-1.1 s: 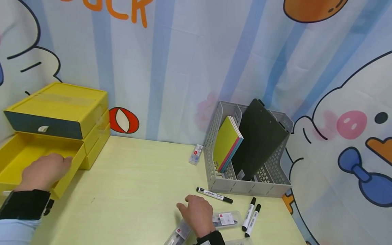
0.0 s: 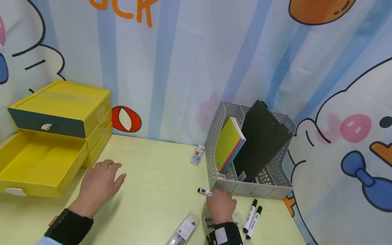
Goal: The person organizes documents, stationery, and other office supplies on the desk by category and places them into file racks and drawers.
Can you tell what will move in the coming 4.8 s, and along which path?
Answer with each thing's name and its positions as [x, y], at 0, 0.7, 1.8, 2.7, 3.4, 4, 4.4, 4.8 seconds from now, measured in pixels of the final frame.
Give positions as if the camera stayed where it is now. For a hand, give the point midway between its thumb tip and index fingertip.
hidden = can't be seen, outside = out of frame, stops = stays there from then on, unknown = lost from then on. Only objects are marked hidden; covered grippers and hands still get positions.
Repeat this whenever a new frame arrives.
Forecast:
white marker with black cap: [212, 195] [205, 197] [162, 204] [153, 196] [96, 158] [53, 156] [61, 159] [68, 161]
left hand: [128, 168] [136, 183] [157, 199] [147, 196] [95, 166] [56, 167] unknown
right hand: [211, 193] [208, 195] [172, 200] [181, 197] [186, 195] stops

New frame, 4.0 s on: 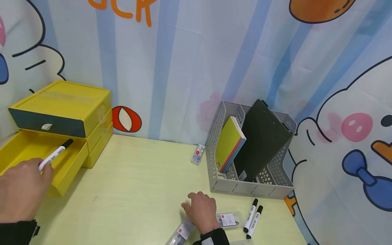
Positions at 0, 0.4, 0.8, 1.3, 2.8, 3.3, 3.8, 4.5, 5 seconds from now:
white marker with black cap: [53, 156] [62, 159] [69, 161] [70, 163] [68, 166] stops
white marker with black cap: [255, 222] [255, 222] [255, 222] [255, 222] hidden [258, 209] [253, 220] [241, 198] [205, 196]
right hand: [186, 195] [187, 196] [187, 197] [188, 196] [242, 199] [252, 211] [251, 211] [238, 196] [206, 189]

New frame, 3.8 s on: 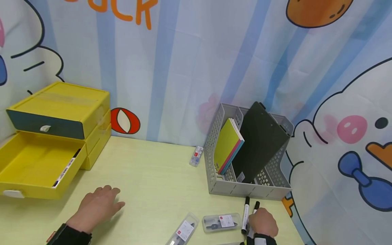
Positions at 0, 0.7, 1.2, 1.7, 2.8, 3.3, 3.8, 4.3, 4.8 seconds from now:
white marker with black cap: [252, 221] [240, 199] [204, 197] [176, 203] [136, 181] [99, 163] [76, 160] [52, 158] [62, 163]
left hand: [127, 193] [129, 193] [140, 194] [163, 201] [133, 185] [95, 173] unknown
right hand: [249, 212] [236, 197] [205, 191] [179, 192] [191, 192] [201, 192] [202, 193] [203, 194] [206, 194]

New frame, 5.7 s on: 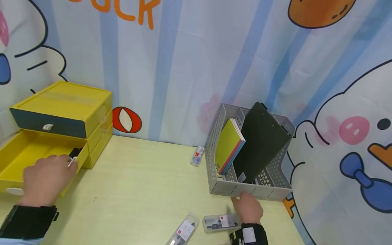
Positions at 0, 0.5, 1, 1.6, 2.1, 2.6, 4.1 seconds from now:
white marker with black cap: [246, 215] [246, 214] [246, 215] [251, 206] [241, 193] [202, 190] [145, 183]
left hand: [82, 164] [118, 170] [126, 180] [128, 181] [131, 182] [140, 186] [141, 189]
right hand: [233, 193] [243, 201] [244, 205] [248, 200] [238, 190] [202, 186] [192, 189]

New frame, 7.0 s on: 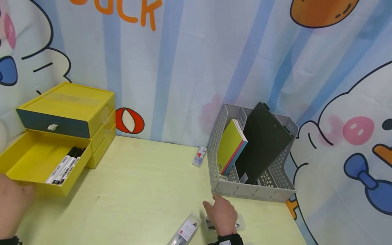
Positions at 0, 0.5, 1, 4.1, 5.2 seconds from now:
yellow drawer with white handle: hidden hidden [46, 156] [60, 143] [60, 143]
clear plastic compass case: [186, 231] [186, 231] [186, 231] [185, 231] [166, 217]
right hand: [208, 195] [208, 195] [207, 195] [194, 211] [179, 211]

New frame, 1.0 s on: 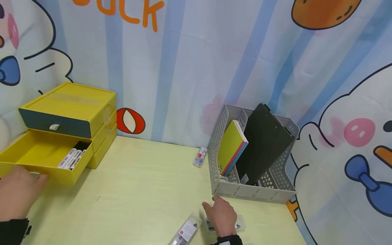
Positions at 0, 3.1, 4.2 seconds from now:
yellow drawer with white handle: [48, 155] [61, 143] [61, 143]
clear plastic compass case: [186, 231] [185, 232] [167, 217]
left hand: [45, 172] [60, 184] [157, 207]
right hand: [207, 196] [194, 212] [179, 211]

